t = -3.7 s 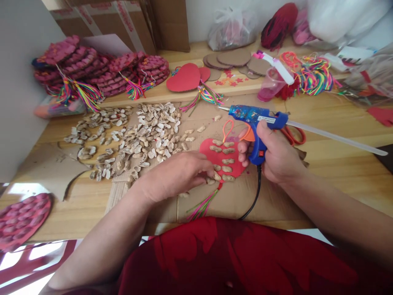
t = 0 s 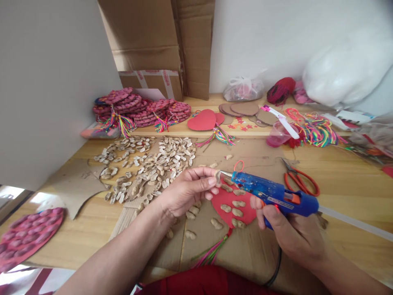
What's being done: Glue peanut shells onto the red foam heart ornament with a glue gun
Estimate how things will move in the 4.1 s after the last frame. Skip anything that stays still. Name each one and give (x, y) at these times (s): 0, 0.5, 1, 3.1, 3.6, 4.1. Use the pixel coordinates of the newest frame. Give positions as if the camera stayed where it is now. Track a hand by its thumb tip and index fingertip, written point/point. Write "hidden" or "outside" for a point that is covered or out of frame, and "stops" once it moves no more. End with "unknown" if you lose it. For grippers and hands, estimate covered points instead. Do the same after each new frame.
peanut shell half: (218, 177) (218, 177) (217, 177) (212, 170) stops
left hand: (219, 181)/(218, 180) (220, 181)/(218, 180) (219, 181)/(218, 180) (214, 173)/(215, 170) stops

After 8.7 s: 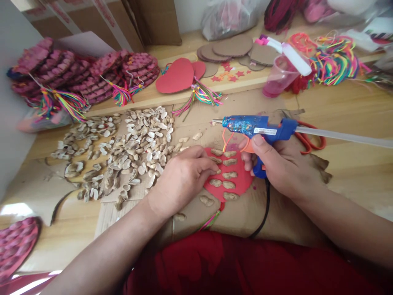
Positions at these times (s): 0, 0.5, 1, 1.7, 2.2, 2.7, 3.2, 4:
blue hot glue gun: (259, 129) (257, 130) (256, 129) (258, 128) (258, 127) (260, 125) (265, 123) (280, 118)
peanut shell half: (230, 175) (230, 175) (230, 175) (230, 175) (230, 175) hidden hidden (244, 160)
left hand: (212, 168)/(218, 172) (212, 167)/(217, 172) (212, 168)/(218, 171) (209, 167)/(220, 168) (216, 167)/(220, 169) (226, 168)/(225, 164) (236, 170)/(236, 169) (241, 167)/(241, 164)
right hand: (252, 135)/(244, 152) (252, 135)/(244, 150) (250, 136)/(242, 153) (251, 134)/(243, 151) (252, 133)/(244, 150) (253, 130)/(244, 149) (255, 127)/(249, 146) (277, 119)/(255, 139)

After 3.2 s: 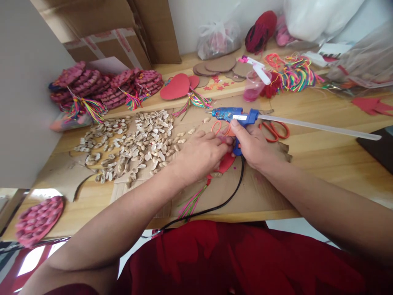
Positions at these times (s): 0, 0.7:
blue hot glue gun: (236, 116) (241, 111)
left hand: (220, 154)/(221, 155) (219, 146)/(220, 144)
right hand: (228, 118)/(229, 135) (239, 111)/(229, 127)

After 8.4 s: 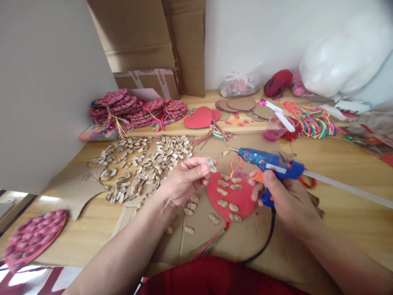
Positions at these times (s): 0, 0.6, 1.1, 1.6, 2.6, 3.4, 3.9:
blue hot glue gun: (270, 166) (261, 160) (260, 161) (260, 162) (258, 163) (261, 163) (259, 172)
peanut shell half: (211, 165) (237, 185) (237, 186) (237, 184) (236, 184) stops
left hand: (212, 167)/(214, 164) (234, 194)/(237, 192) (234, 195)/(238, 193) (233, 197)/(238, 191) (231, 192)/(233, 194) (225, 190)/(232, 192) (227, 191)/(232, 194)
right hand: (262, 172)/(250, 176) (256, 164)/(254, 175) (255, 165)/(255, 179) (254, 165)/(253, 177) (252, 166)/(248, 176) (253, 169)/(248, 176) (248, 179)/(241, 179)

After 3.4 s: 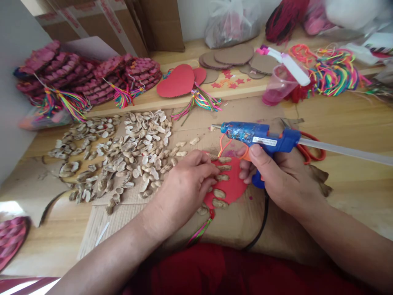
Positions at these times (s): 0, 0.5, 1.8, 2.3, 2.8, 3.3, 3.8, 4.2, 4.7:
blue hot glue gun: (260, 138) (257, 151) (260, 141) (256, 142) (252, 142) stops
peanut shell half: (224, 167) (224, 169) (221, 178) stops
peanut shell half: (202, 210) hidden hidden hidden hidden (204, 211) (202, 210) (198, 212) (206, 198)
left hand: (213, 175)/(222, 177) (216, 176)/(222, 179) (207, 212)/(212, 210) (215, 204)/(216, 201) (214, 207)/(216, 202) (198, 208)/(203, 210) (201, 215)/(200, 215) (198, 216)/(193, 217) (207, 201)/(198, 201)
right hand: (249, 146)/(241, 155) (242, 162)/(231, 162) (250, 155)/(242, 162) unknown

